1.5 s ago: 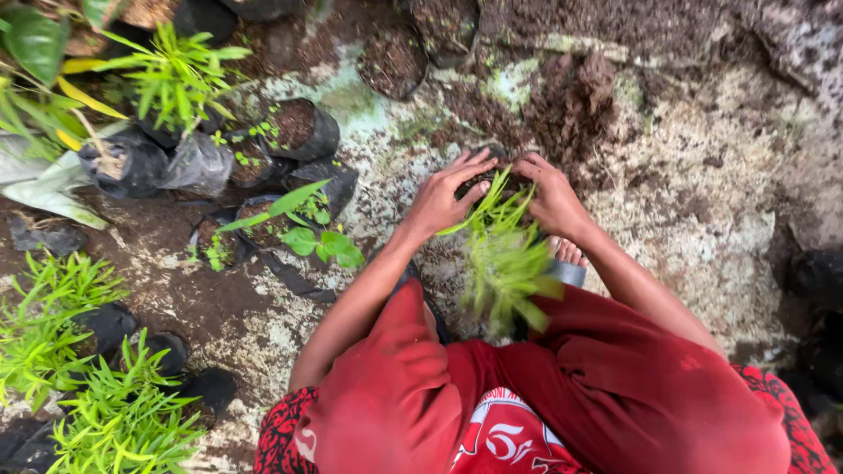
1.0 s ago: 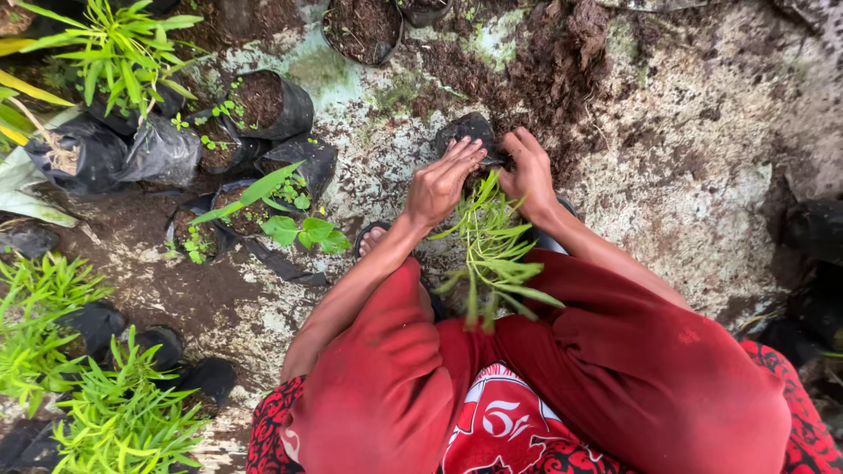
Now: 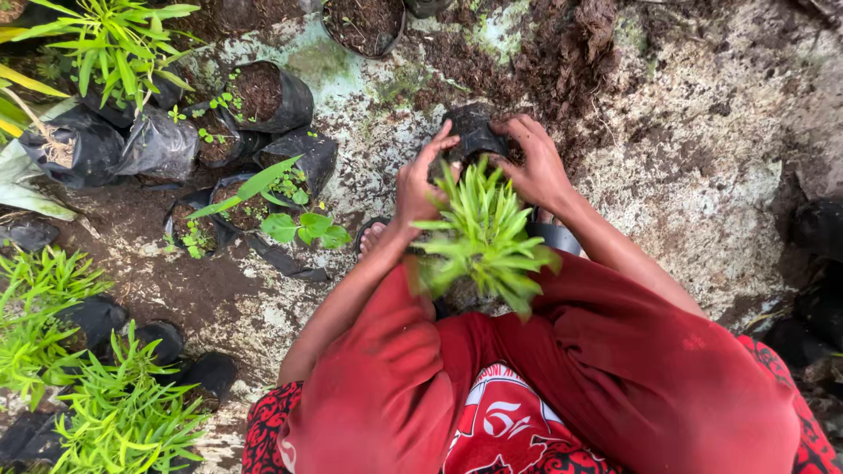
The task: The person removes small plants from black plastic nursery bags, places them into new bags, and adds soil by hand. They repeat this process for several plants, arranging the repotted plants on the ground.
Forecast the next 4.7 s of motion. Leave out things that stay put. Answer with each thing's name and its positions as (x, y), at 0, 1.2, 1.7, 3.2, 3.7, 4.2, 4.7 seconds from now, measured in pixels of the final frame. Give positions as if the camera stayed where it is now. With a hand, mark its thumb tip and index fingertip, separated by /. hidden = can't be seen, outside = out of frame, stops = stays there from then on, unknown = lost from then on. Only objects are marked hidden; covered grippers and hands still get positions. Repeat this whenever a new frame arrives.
bushy narrow-leaved seedling in black nursery bag: (478, 204) (450, 196) (451, 194) (456, 202) (456, 95) (493, 97) (430, 129)
left hand: (457, 163)/(454, 129) (446, 154)/(466, 129) (448, 174)/(454, 114) (434, 152)/(456, 137) (449, 157)/(412, 109) (473, 117)/(472, 82) (446, 134)/(424, 85)
right hand: (489, 162)/(495, 127) (485, 170)/(474, 135) (471, 156)/(470, 122) (462, 152)/(467, 126) (507, 125)/(506, 111) (526, 183)/(503, 156) (511, 116)/(497, 98)

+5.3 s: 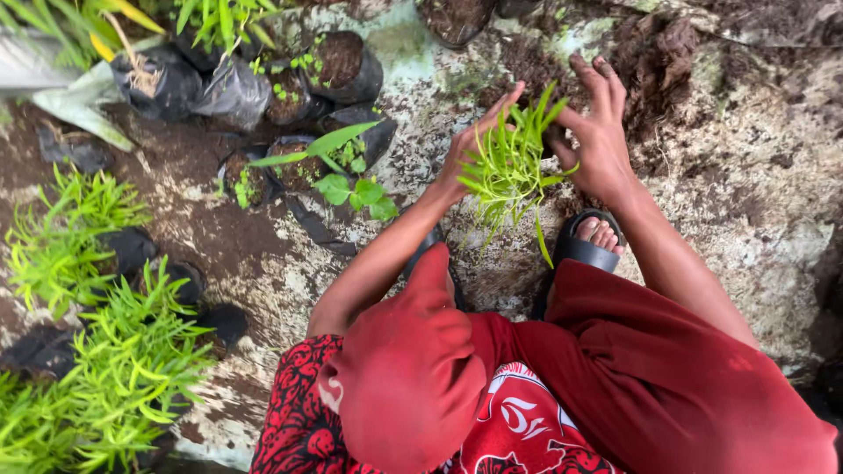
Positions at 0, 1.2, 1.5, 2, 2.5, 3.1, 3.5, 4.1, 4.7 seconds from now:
bushy narrow-leaved seedling in black nursery bag: (520, 155) (512, 139) (656, 168) outside hidden hidden hidden hidden hidden
tall green-and-yellow-leaved sapling in black nursery bag: (148, 72) (148, 72) (148, 72) (148, 72) (148, 72) (148, 72) (134, 52) (394, 30) (559, 97)
left hand: (520, 156)/(518, 92) (500, 157)/(502, 122) (538, 151)/(551, 106) (546, 176)/(561, 148) (527, 129)/(544, 95) (141, 72)/(153, 98) (113, 78)/(140, 85) (338, 128)/(328, 150) (515, 113)/(507, 109)
right hand: (556, 141)/(546, 122) (552, 147)/(548, 157) (641, 211)/(619, 201) outside/(838, 376) (798, 255)/(749, 250) (546, 133)/(535, 141) (543, 160)/(531, 154) (572, 116)/(560, 115) (591, 125)/(586, 111)

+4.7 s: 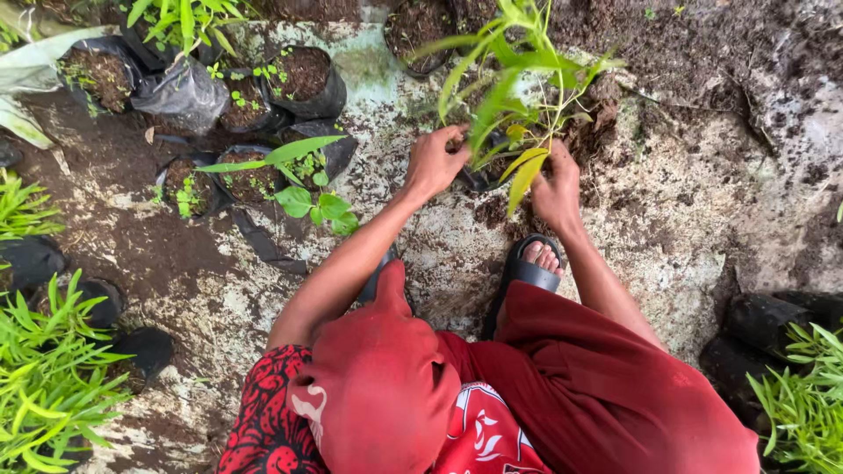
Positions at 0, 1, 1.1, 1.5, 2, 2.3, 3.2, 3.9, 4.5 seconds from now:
tall green-and-yellow-leaved sapling in black nursery bag: (507, 138) (523, 150) (524, 152) (523, 158) (525, 151) (528, 152) (530, 159) (537, 165) (504, 159)
left hand: (468, 149)/(461, 145) (471, 189)/(467, 167) (471, 193)/(468, 174) (480, 178)/(474, 163) (482, 190)/(473, 175) (477, 196)/(472, 187) (511, 196)/(505, 157) (508, 188)/(505, 159) (502, 172)/(501, 153)
right hand: (534, 165)/(530, 152) (528, 183)/(528, 164) (526, 188)/(533, 163) (526, 185)/(532, 164) (526, 191)/(536, 168) (520, 187)/(533, 162) (514, 195)/(524, 168) (521, 187)/(534, 157) (508, 183)/(520, 164)

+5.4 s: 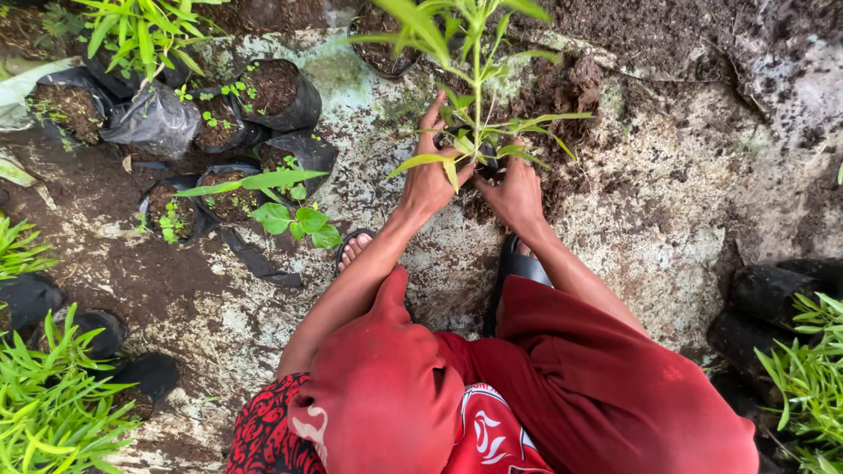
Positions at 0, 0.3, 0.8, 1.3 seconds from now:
right hand: (480, 179)/(507, 149) (510, 156)/(512, 141) (499, 195)/(497, 184) (555, 150)/(541, 121)

